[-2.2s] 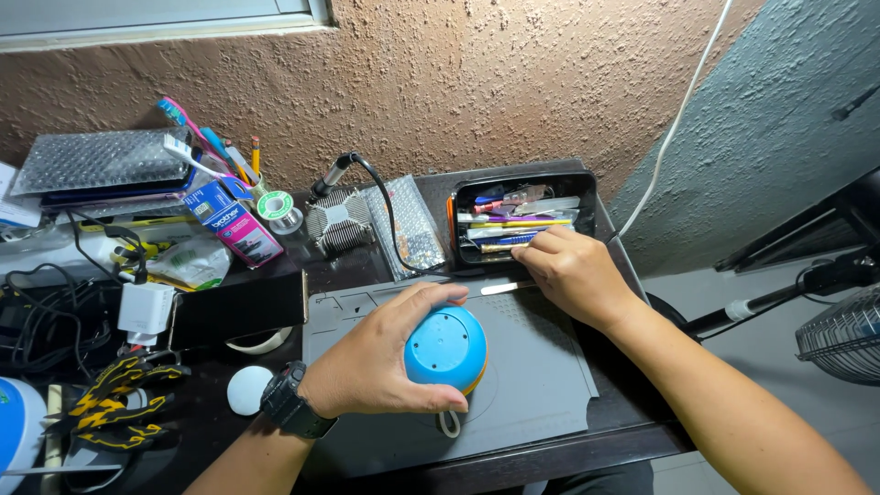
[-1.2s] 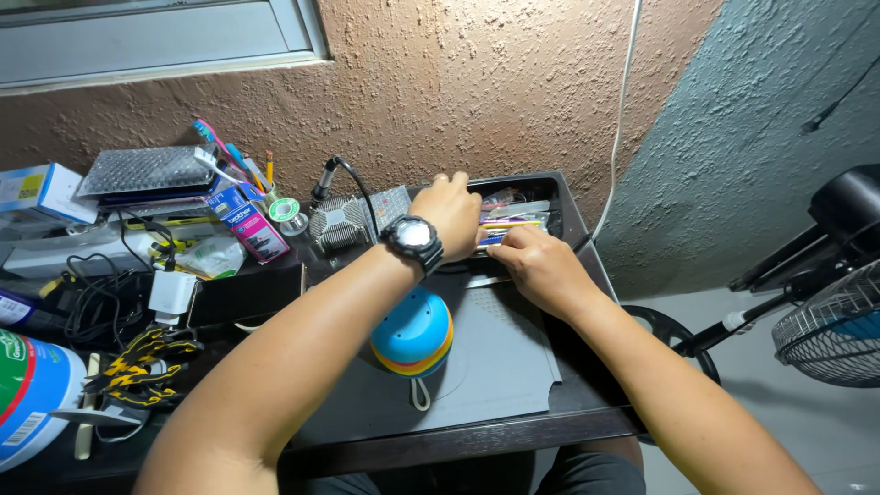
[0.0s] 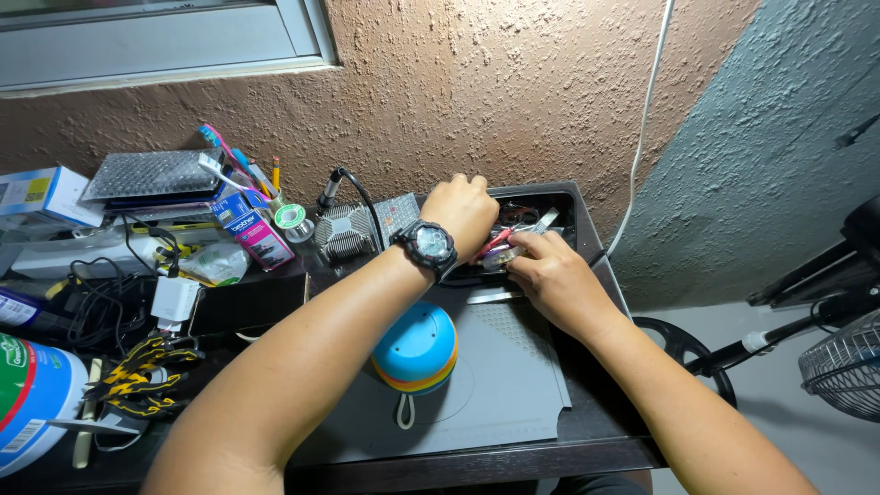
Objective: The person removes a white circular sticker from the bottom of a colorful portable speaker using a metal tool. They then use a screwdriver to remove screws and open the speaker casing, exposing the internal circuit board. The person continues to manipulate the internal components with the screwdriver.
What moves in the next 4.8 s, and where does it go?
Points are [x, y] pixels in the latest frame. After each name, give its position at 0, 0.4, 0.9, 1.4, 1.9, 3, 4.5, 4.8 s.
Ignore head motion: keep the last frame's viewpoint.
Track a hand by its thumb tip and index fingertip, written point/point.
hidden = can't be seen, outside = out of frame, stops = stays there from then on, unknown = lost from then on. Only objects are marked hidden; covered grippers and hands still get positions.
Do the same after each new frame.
black precision screwdriver: hidden hidden hidden hidden hidden [499, 202] [488, 201] [482, 191]
bunch of small colorful hand tools: [500, 253] [497, 252] [493, 254] [490, 255] [492, 254] [495, 254] [489, 239] [485, 240]
red precision screwdriver: [494, 242] [487, 243] [487, 244] [484, 247] [483, 250] [470, 294] [476, 290] [467, 249]
left hand: [484, 212]/[481, 212] [477, 206]/[473, 207] [475, 209]/[479, 212] [474, 240]/[472, 220] [490, 219]/[490, 213] [488, 213]/[485, 210] [471, 214]/[462, 210] [469, 209]/[460, 209]
right hand: [513, 276]/[513, 271] [512, 275]/[512, 271] [510, 277]/[513, 274] [511, 277]/[512, 273] [506, 272]/[505, 269] [505, 267]/[502, 259] [487, 261]/[477, 254] [498, 242]/[493, 238]

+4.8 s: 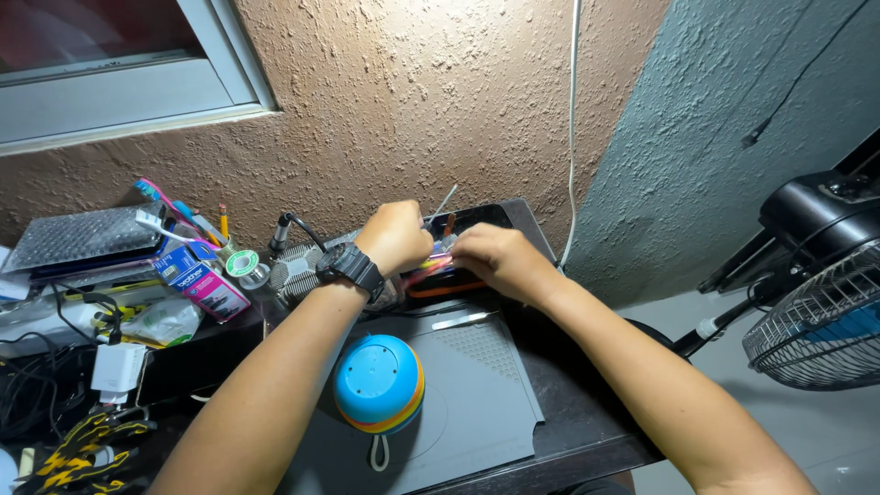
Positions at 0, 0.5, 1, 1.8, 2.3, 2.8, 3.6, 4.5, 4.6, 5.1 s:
colorful round portable speaker: [380, 384] [380, 384] [380, 384] [401, 333] [399, 332] [399, 332] [371, 343] stops
black precision screwdriver: [433, 214] [431, 222] [437, 254] [431, 244] [411, 264] [399, 262] [398, 259] [399, 248] stops
bunch of small colorful hand tools: [437, 261] [422, 245] stops
red precision screwdriver: [424, 271] [415, 228] stops
left hand: [422, 233]/[414, 234] [422, 239]/[413, 238] [430, 255]/[420, 261] [423, 367]/[417, 287] [420, 367]/[415, 290] [419, 368]/[413, 290] [402, 288]/[420, 276] [397, 302]/[397, 298] stops
right hand: [453, 261]/[448, 258] [466, 233]/[460, 219] [438, 260]/[424, 236] [418, 269]/[441, 203] [406, 253]/[409, 235] [408, 245]/[391, 227] [388, 236]/[388, 222] [394, 282]/[382, 256] [400, 281]/[383, 253] [388, 284]/[382, 253]

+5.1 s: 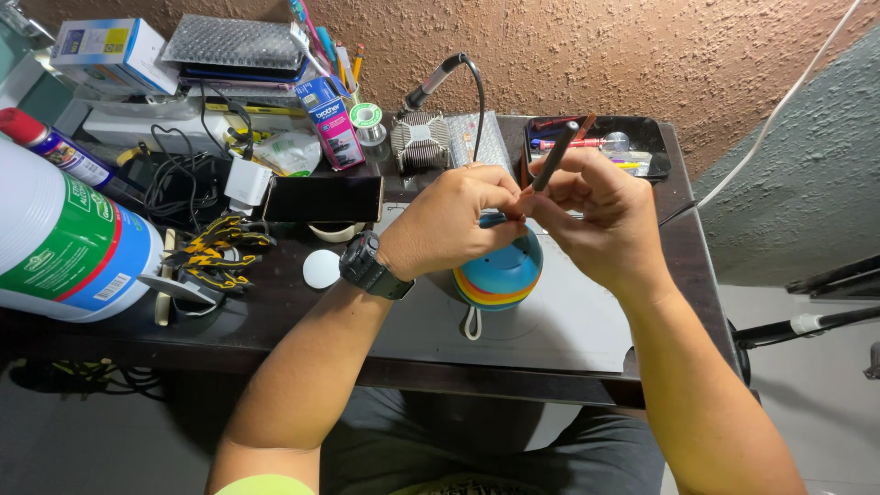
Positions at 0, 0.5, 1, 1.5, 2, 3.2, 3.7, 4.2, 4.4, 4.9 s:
colorful round portable speaker: [498, 267] [498, 267] [498, 267] [517, 257] [527, 262] stops
black precision screwdriver: [549, 165] [609, 134] [587, 155] [578, 176] [538, 196] [540, 184] [557, 178] [580, 176] [582, 175] [615, 166]
left hand: [523, 226]/[521, 226] [483, 188]/[463, 189] [420, 201]/[417, 204] [508, 282]/[535, 204] [525, 285]/[530, 222] [544, 238]/[525, 227] [520, 215]/[518, 209] [518, 221]/[525, 221] [524, 236]/[525, 228] [502, 223]/[496, 231]
right hand: [520, 204]/[526, 166] [559, 162]/[581, 131] [555, 182]/[570, 154] [549, 209]/[609, 122] [517, 210]/[536, 158] [525, 209]/[533, 185] [535, 217]/[531, 182] [538, 213]/[540, 169] [539, 210]/[546, 165] [562, 195]/[576, 157]

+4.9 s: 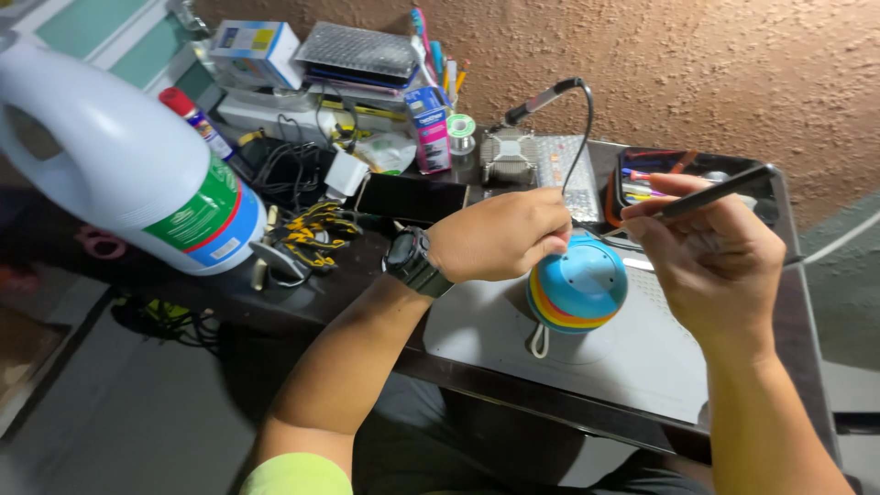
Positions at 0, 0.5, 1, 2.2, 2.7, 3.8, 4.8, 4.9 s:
colorful round portable speaker: [577, 285] [577, 285] [577, 285] [573, 268] [599, 269] [599, 269] [572, 266] [573, 265]
black precision screwdriver: [694, 201] [680, 196] [682, 198] [609, 223] [589, 240] [605, 218] [610, 222] [617, 215]
left hand: [563, 242]/[555, 250] [544, 240]/[536, 246] [498, 211]/[496, 217] [564, 290]/[609, 235] [579, 273]/[568, 276] [594, 260]/[594, 267] [570, 277]/[578, 247] [570, 277]/[576, 248]
right hand: [631, 223]/[652, 186] [622, 217]/[642, 185] [632, 216]/[650, 185] [586, 257]/[644, 168] [621, 233]/[593, 210] [599, 227]/[632, 158] [579, 251]/[585, 200] [589, 246]/[586, 197]

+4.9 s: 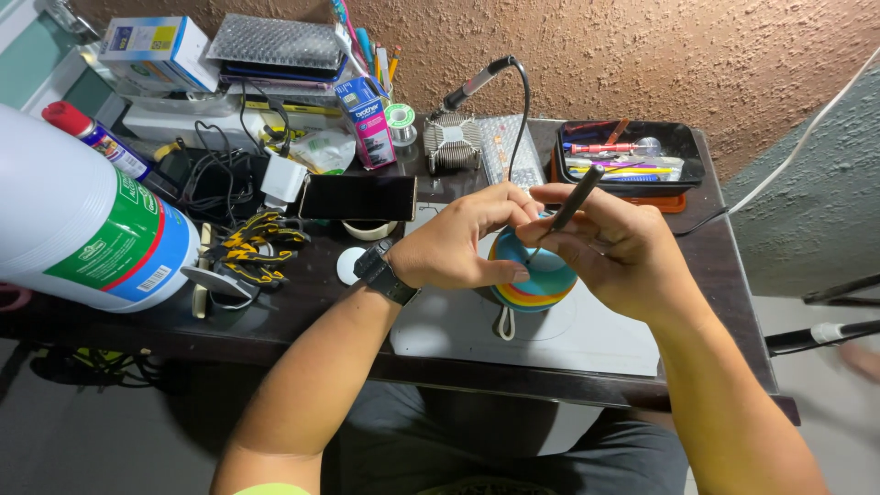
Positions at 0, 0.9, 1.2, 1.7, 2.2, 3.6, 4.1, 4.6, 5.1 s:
black precision screwdriver: [568, 209] [560, 208] [575, 188] [616, 170] [613, 185] [591, 205] [585, 201] [598, 203] [596, 193]
left hand: [530, 275]/[532, 245] [533, 267]/[531, 257] [530, 256]/[530, 253] [445, 208]/[439, 206] [497, 194]/[497, 180] [549, 316]/[556, 222] [582, 244]/[584, 236] [590, 243]/[585, 230] [576, 237]/[563, 233]
right hand: [544, 242]/[535, 195] [523, 251]/[533, 220] [537, 228]/[541, 184] [579, 205]/[590, 167] [581, 218]/[664, 110] [573, 229]/[593, 156] [595, 190]/[588, 159] [610, 179]/[609, 150] [558, 217]/[568, 176]

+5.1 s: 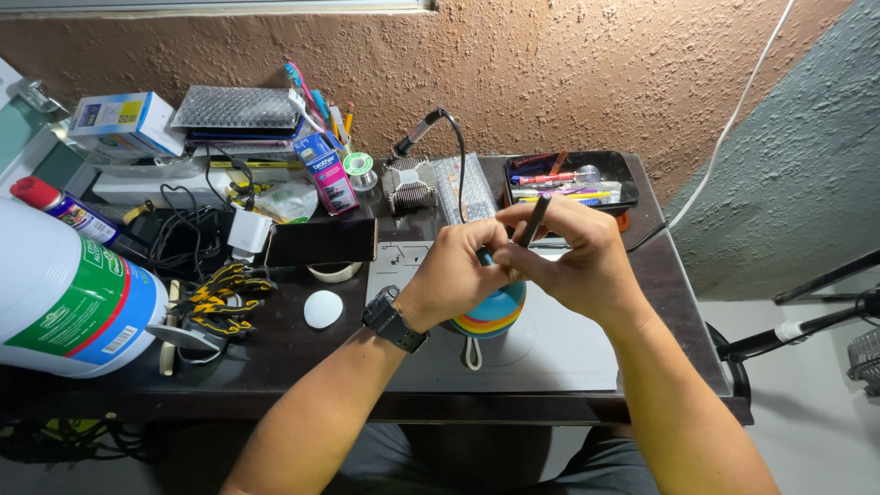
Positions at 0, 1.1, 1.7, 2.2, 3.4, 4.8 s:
colorful round portable speaker: [487, 300] [487, 300] [487, 300] [487, 300] [493, 283] [496, 248]
black precision screwdriver: [531, 227] [528, 224] [555, 208] [521, 276] [553, 256] [553, 256]
left hand: [523, 267]/[510, 264] [511, 277]/[515, 273] [507, 280]/[505, 282] [411, 235]/[402, 229] [484, 345]/[492, 225] [498, 295]/[491, 200]
right hand: [497, 251]/[499, 215] [499, 261]/[496, 227] [523, 241]/[519, 202] [550, 291]/[540, 270] [550, 242]/[530, 225] [501, 297]/[505, 196]

